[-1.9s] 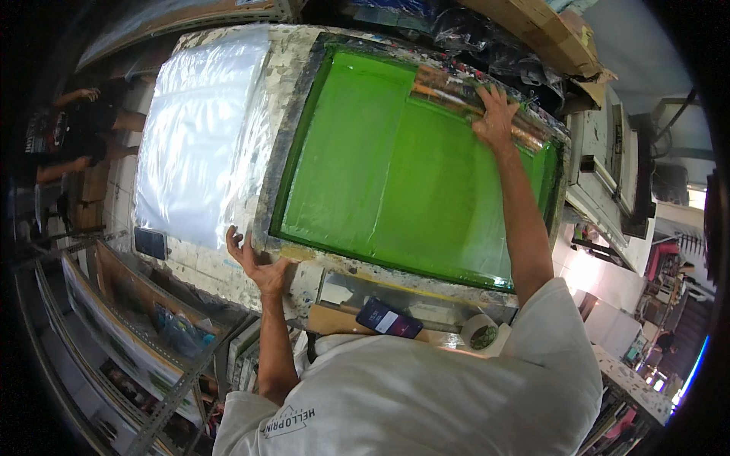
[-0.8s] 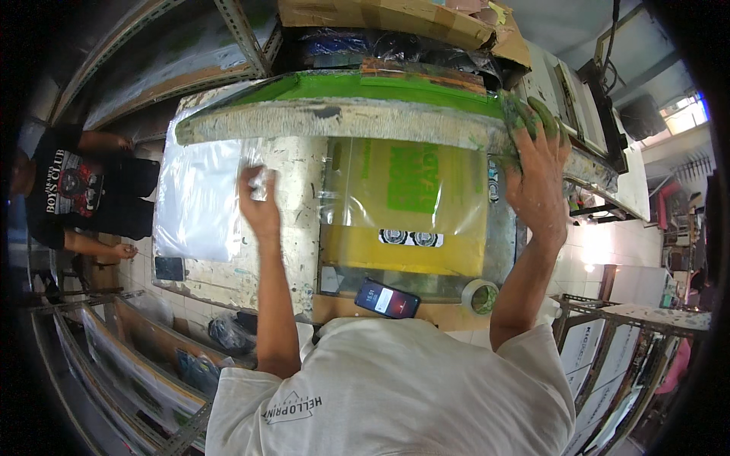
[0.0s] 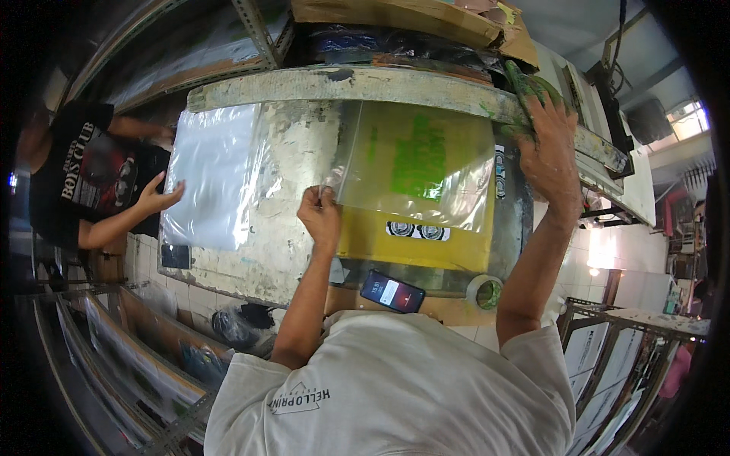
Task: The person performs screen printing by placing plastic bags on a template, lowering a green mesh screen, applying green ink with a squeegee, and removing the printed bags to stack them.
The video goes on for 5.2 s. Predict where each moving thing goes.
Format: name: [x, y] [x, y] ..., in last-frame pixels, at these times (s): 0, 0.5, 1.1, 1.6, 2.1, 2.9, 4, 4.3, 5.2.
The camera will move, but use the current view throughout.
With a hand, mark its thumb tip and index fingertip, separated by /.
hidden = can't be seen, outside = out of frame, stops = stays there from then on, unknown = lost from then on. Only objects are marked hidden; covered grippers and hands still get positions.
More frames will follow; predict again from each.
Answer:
green mesh printing screen: [397, 89] [385, 78] [382, 67] [386, 62] [424, 71] [426, 73] [386, 157] [390, 158] [392, 155]
wooden squeegee: [433, 65] hidden hidden hidden hidden hidden [429, 83] [435, 104] [434, 202]
clear plastic bag: [413, 165] [284, 166] [127, 184] [127, 184] hidden hidden hidden hidden hidden
clear plastic bag: hidden hidden [217, 170] [286, 183] [405, 162] [416, 168] hidden hidden hidden
left hand: [328, 190]/[328, 190] [213, 211]/[199, 217] [232, 223]/[230, 222] [321, 207]/[307, 182] [422, 187]/[427, 156] [440, 200]/[448, 165] [297, 237]/[262, 225] [298, 234]/[264, 222] [304, 236]/[267, 220]
right hand: [526, 133]/[529, 90] [534, 133]/[537, 92] [538, 119]/[540, 81] [539, 114]/[542, 72] [529, 109]/[533, 67] [533, 115]/[537, 72] [435, 89]/[426, 70] [437, 113]/[425, 98] [438, 224]/[431, 195]

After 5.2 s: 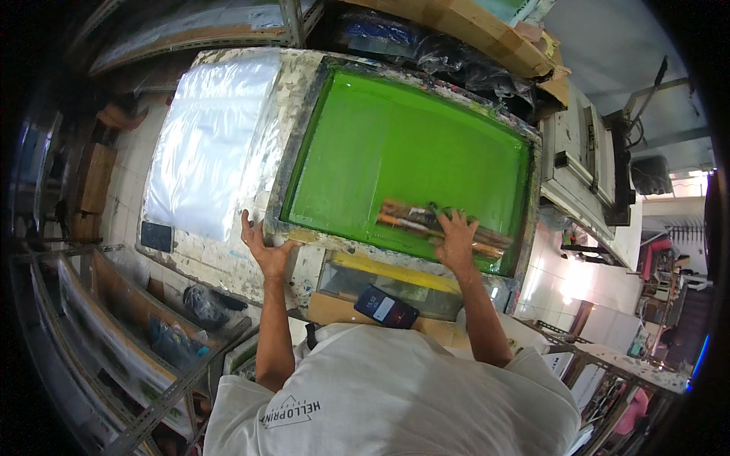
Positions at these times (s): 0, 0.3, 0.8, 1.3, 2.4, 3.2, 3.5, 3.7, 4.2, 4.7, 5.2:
green mesh printing screen: [408, 169] [401, 165] [401, 171] [429, 162] [491, 129] [427, 96] [421, 88] [414, 85] [417, 83] [417, 84] [443, 103]
wooden squeegee: [445, 228] [453, 161] [458, 104] [486, 95] stops
clear plastic bag: hidden hidden hidden hidden [433, 189] [261, 156] [215, 150] [211, 158] [223, 158] stops
clear plastic bag: hidden hidden hidden hidden hidden hidden hidden hidden [216, 185] [228, 158] [293, 172]
left hand: [302, 239]/[264, 217] [295, 239]/[263, 221] [290, 244]/[261, 223] [262, 219]/[226, 204] [366, 205]/[358, 198] [190, 189]/[186, 186] [158, 206]/[153, 206] [153, 221]/[142, 236] [224, 229]/[219, 228] [263, 189]/[260, 190] [372, 217]/[377, 188]
right hand: [440, 246]/[439, 216] [444, 178]/[452, 149] [454, 118]/[452, 90] [483, 281]/[484, 240] [567, 197]/[585, 162] [576, 197]/[594, 167] [582, 199]/[598, 168] [578, 196]/[594, 163] [575, 195]/[593, 166] [577, 197]/[594, 167] [572, 200]/[589, 167]

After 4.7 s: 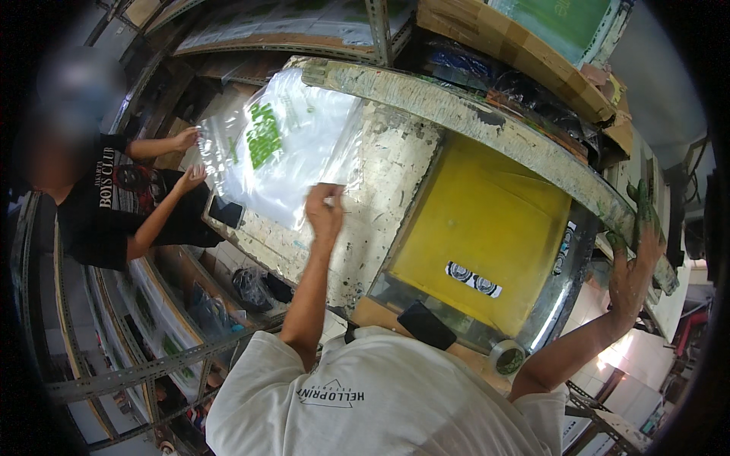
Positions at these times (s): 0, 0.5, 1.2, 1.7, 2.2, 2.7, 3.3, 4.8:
green mesh printing screen: [493, 117] [514, 137] [533, 154] [527, 156] [499, 189] [474, 198] stops
wooden squeegee: [552, 135] [552, 135] [552, 135] [552, 135] [552, 135] [538, 142] [524, 184] [528, 146]
clear plastic bag: [314, 154] [371, 181] [484, 226] [485, 227] hidden hidden hidden hidden
left hand: [340, 189]/[338, 189] [435, 238]/[445, 211] [509, 273]/[524, 251] [510, 272]/[527, 248] [348, 192]/[319, 163] [360, 243]/[327, 217] stops
right hand: [624, 245]/[642, 215] [619, 246]/[637, 214] [613, 245]/[634, 217] [610, 245]/[633, 213] [542, 314]/[565, 283] [540, 154]/[541, 130] [524, 197]/[520, 180] [517, 154]/[530, 132]

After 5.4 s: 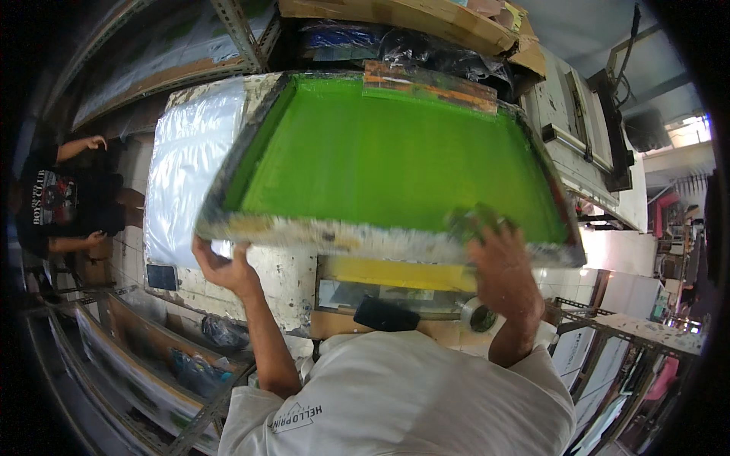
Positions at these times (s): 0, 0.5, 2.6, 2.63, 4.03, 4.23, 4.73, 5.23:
green mesh printing screen: [390, 162] [405, 115] [371, 94] [370, 95] [417, 112] [420, 113] [417, 115] [410, 113]
clear plastic bag: hidden hidden [197, 194] [196, 193] [405, 197] stops
left hand: [245, 235]/[198, 227] [329, 231]/[314, 224] [191, 206]/[190, 206] [195, 203]/[194, 203] [441, 231]/[441, 200] [443, 233]/[444, 202] [412, 228]/[406, 184] unknown
right hand: [478, 267]/[464, 233] [537, 180]/[541, 130] [549, 169]/[555, 129] [549, 169]/[555, 128] [537, 170]/[545, 125] stops

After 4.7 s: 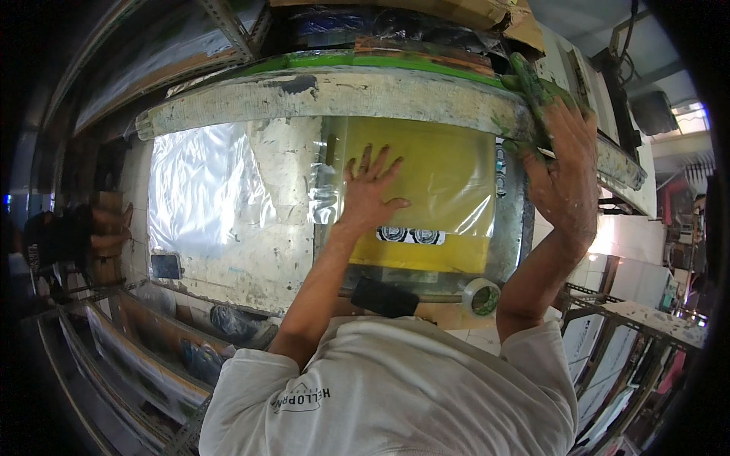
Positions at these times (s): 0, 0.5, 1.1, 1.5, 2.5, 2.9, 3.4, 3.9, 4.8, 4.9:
green mesh printing screen: [394, 85] [387, 84] [386, 85] [390, 85] [375, 150] [374, 151] [376, 153] [376, 150] [384, 155] [381, 155]
wooden squeegee: [424, 52] [424, 52] [424, 52] [424, 52] [421, 67] [421, 82] [423, 227] [419, 186] [420, 53] [420, 53]
right hand: [526, 145]/[533, 92] [529, 142]/[535, 92] [529, 145]/[532, 92] [527, 146]/[533, 94] [429, 79]/[418, 55] [428, 93]/[415, 77] [439, 234]/[428, 215] [426, 207]/[423, 176] [422, 108]/[417, 62] [438, 169]/[430, 113]

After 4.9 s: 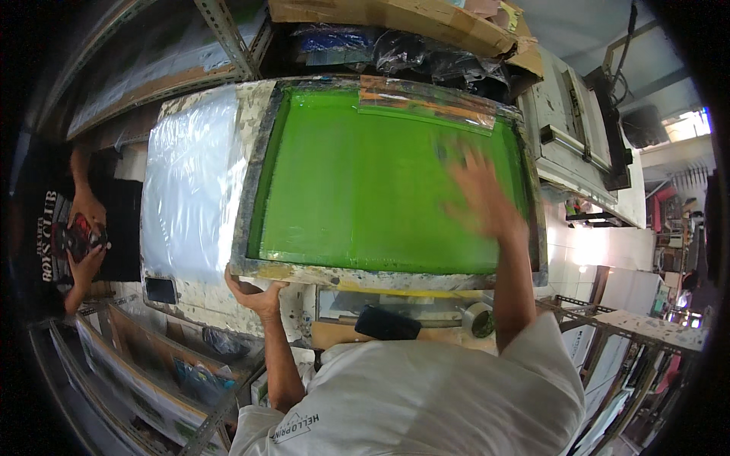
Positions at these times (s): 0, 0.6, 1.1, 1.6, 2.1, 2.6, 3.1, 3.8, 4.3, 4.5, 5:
green mesh printing screen: [386, 185] [422, 127] [436, 133] [410, 126] [384, 117] [384, 113] [387, 117] [435, 138] [430, 136] stops
clear plastic bag: hidden [410, 202] [417, 201] [269, 205] [186, 228] [186, 228] hidden hidden hidden hidden hidden
clear plastic bag: hidden hidden hidden hidden hidden [205, 216] [287, 220] [361, 213] [407, 209] stops
left hand: [282, 274]/[229, 263] [315, 234]/[293, 224] [316, 219]/[316, 218] [185, 246]/[186, 246] [218, 270]/[211, 269] [252, 250]/[247, 247] [316, 240]/[305, 210] unknown
right hand: [446, 203]/[441, 149] [552, 197]/[559, 150] [552, 194]/[559, 152] [553, 197]/[562, 151] [553, 198]/[560, 159] [554, 196]/[563, 157] [551, 199]/[561, 161] [547, 197]/[560, 153] stops

